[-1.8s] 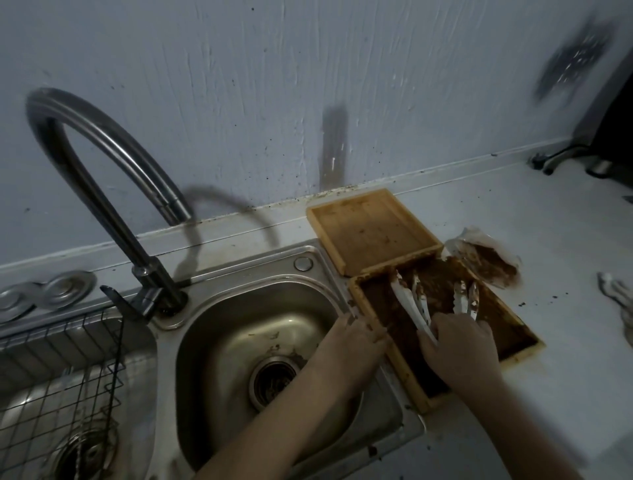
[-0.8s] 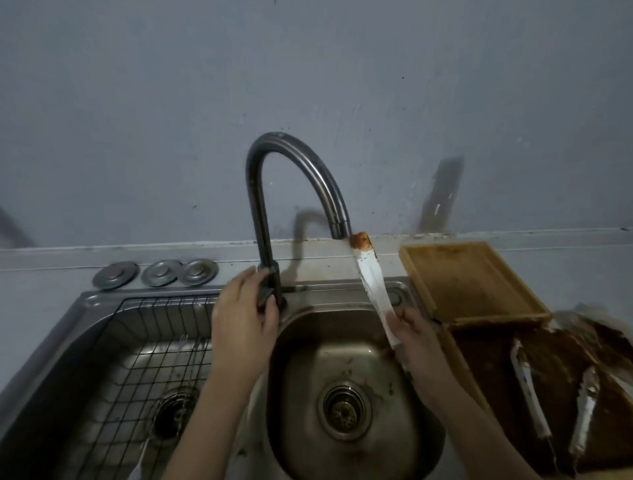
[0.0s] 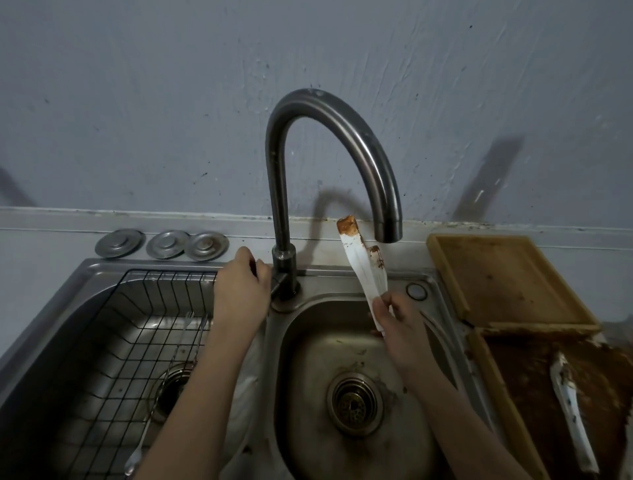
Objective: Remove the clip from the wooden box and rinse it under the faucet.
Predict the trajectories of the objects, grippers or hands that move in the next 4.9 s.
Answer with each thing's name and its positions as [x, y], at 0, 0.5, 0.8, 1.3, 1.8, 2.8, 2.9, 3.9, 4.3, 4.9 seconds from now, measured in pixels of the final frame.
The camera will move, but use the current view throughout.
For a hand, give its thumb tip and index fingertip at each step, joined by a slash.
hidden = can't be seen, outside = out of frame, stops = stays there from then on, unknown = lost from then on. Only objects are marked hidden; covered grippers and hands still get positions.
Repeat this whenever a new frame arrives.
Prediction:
white plastic tongs: [368, 274] [371, 277] [371, 276] [366, 278] [351, 291] [342, 307] [337, 320] [340, 299] [334, 299] [332, 290]
metal faucet lever: [254, 270] [250, 277] [249, 278] [247, 279] [256, 287] stops
left hand: [258, 258]/[254, 270] [251, 266]/[251, 275] [250, 267]/[250, 276] [251, 271]/[250, 275] [365, 328]/[366, 311] [335, 328]/[356, 339] [333, 322]/[344, 334] [332, 300]/[331, 303] [328, 303]/[328, 303] [324, 297]/[325, 298]
right hand: [373, 297]/[375, 315] [376, 301]/[379, 318] [376, 304]/[379, 321] [369, 305]/[370, 320] [364, 315]/[355, 322] [354, 311]/[347, 330] [354, 329]/[349, 327] [372, 320]/[355, 318] [357, 350]/[348, 321] [346, 336]/[357, 297]

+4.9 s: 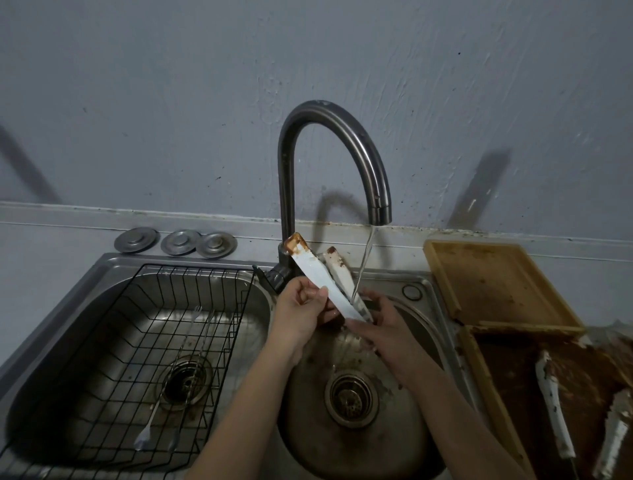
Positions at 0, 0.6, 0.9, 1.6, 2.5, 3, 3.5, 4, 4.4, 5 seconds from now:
white plastic tongs: [331, 281] [369, 333] [363, 338] [373, 347] [384, 348] [390, 333] [375, 306] [353, 283] [391, 320] [396, 324]
left hand: [325, 288]/[325, 287] [342, 306]/[362, 330] [345, 315]/[356, 339] [348, 318]/[359, 358] [346, 335]/[360, 353] [327, 313]/[349, 330] [351, 308]/[343, 299] [363, 320]/[356, 309] [330, 314]/[342, 312] [336, 319]/[351, 325]
right hand: [343, 323]/[354, 290] [392, 346]/[391, 345] [385, 350]/[388, 349] [391, 366]/[397, 349] [396, 369]/[404, 345] [393, 367]/[416, 321] [373, 343]/[397, 315] [357, 321]/[377, 301] [397, 339]/[421, 326] [407, 339]/[432, 333]

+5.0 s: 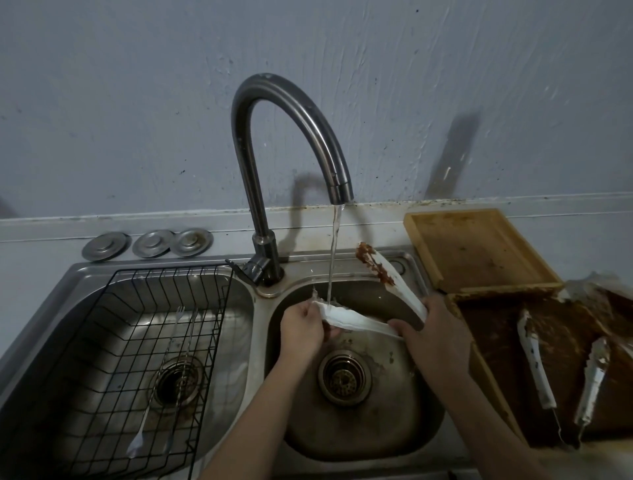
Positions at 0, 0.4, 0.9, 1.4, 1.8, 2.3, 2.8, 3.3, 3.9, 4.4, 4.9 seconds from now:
white plastic tongs: [378, 302] [374, 301] [369, 324] [379, 330] [362, 324] [343, 316] [311, 289] [327, 298] [334, 311] [344, 325] [349, 326]
left hand: [318, 304]/[334, 308] [329, 306]/[339, 310] [318, 296]/[328, 288] [327, 302]/[340, 296] [306, 298]/[316, 287] [320, 327]/[322, 320] [328, 289]/[338, 305] [327, 285]/[344, 309] [312, 287]/[331, 321] [338, 301]/[341, 336] [334, 299]/[332, 333]
right hand: [389, 316]/[413, 307] [392, 312]/[415, 306] [393, 334]/[400, 337] [416, 336]/[411, 333] [400, 330]/[395, 325] [351, 310]/[366, 328] [329, 284]/[337, 312] [347, 296]/[352, 323] [352, 315]/[363, 343] [364, 323]/[379, 350] [371, 323]/[389, 351]

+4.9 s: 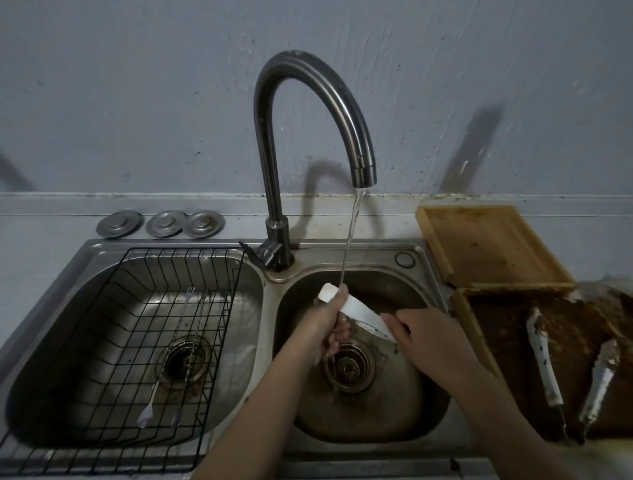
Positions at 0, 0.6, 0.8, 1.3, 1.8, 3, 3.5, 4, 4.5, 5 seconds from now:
white plastic tongs: [359, 313] [357, 311] [361, 306] [381, 292] [389, 287] [390, 298] [382, 291] [385, 293] [364, 304] [358, 280]
left hand: [345, 286]/[342, 319] [327, 277]/[334, 310] [330, 292]/[345, 312] [313, 270]/[336, 295] [354, 286]/[354, 282] [347, 305]/[350, 303] [327, 284]/[331, 275] [326, 293]/[337, 280] [314, 262]/[341, 267] [328, 279]/[323, 259]
right hand: [382, 311]/[399, 339] [381, 310]/[397, 336] [385, 310]/[402, 336] [388, 337]/[391, 312] [389, 325]/[419, 278] [416, 323]/[427, 300] [394, 319]/[409, 297] [398, 314]/[412, 293] [373, 321]/[391, 326] [374, 286]/[398, 292]

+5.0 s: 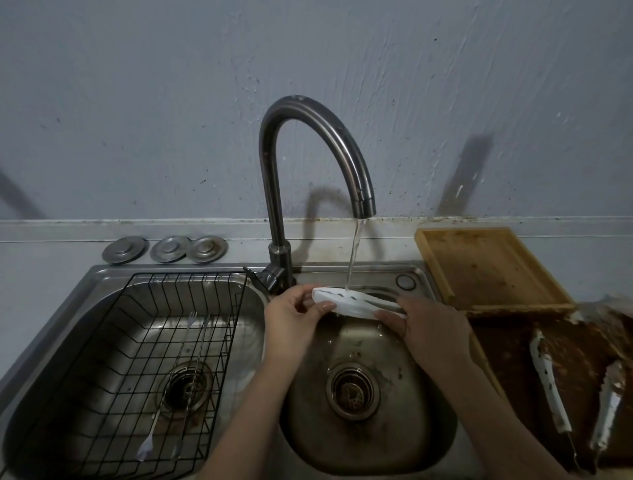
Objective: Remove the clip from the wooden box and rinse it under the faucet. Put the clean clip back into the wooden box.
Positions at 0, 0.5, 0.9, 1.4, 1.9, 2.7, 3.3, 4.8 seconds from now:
white plastic tongs: [360, 305] [360, 316] [357, 305] [343, 310] [349, 305] [343, 302] [348, 327] [474, 256]
metal faucet lever: [254, 278] [254, 278] [254, 278] [254, 278] [254, 278] [252, 279] [257, 261] [259, 271]
left hand: [330, 303]/[325, 284] [349, 321]/[344, 302] [348, 330]/[347, 319] [360, 336]/[361, 314] [344, 338]/[339, 337] [271, 279]/[249, 272] [262, 270]/[254, 265] [430, 302]/[453, 280]
right hand: [376, 311]/[399, 316] [363, 324]/[389, 317] [360, 266]/[367, 264] [328, 244]/[333, 274] [353, 259]/[354, 241] [351, 295]/[340, 330] [361, 325]/[368, 337] [465, 266]/[493, 251]

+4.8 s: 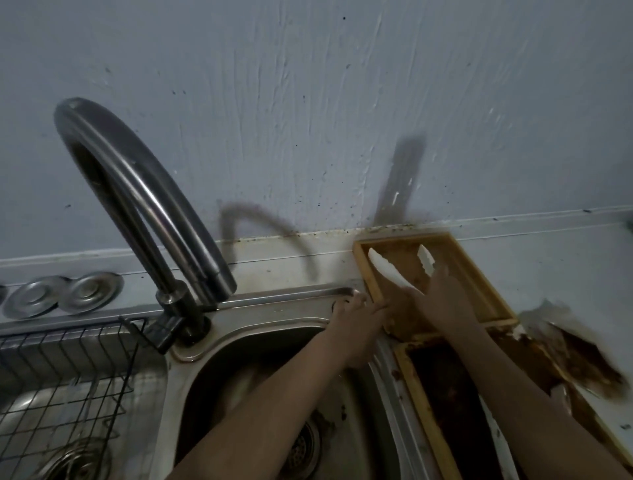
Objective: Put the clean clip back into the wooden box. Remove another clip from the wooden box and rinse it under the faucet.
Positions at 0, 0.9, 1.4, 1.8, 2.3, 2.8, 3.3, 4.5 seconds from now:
white plastic tongs: [413, 277] [403, 288] stops
white plastic tongs: [536, 433] [536, 433] [509, 396] [420, 323] [273, 347] [259, 342] [263, 345] [237, 373]
metal faucet lever: [141, 335] [141, 335] [141, 335] [141, 335] [134, 327] [134, 330] [125, 339] [124, 350]
left hand: [369, 335]/[392, 305] [391, 412]/[445, 390] [413, 440]/[444, 409] [358, 362]/[375, 347] [140, 325]/[106, 297] [120, 322]/[126, 328] [116, 330]/[124, 336] [239, 382]/[263, 400]
right hand: [405, 286]/[434, 266] [496, 392]/[538, 378] [499, 422]/[530, 414] [412, 381]/[423, 344] [278, 367]/[277, 362] [262, 359]/[259, 361] [265, 363]/[264, 365] [256, 371]/[255, 382]

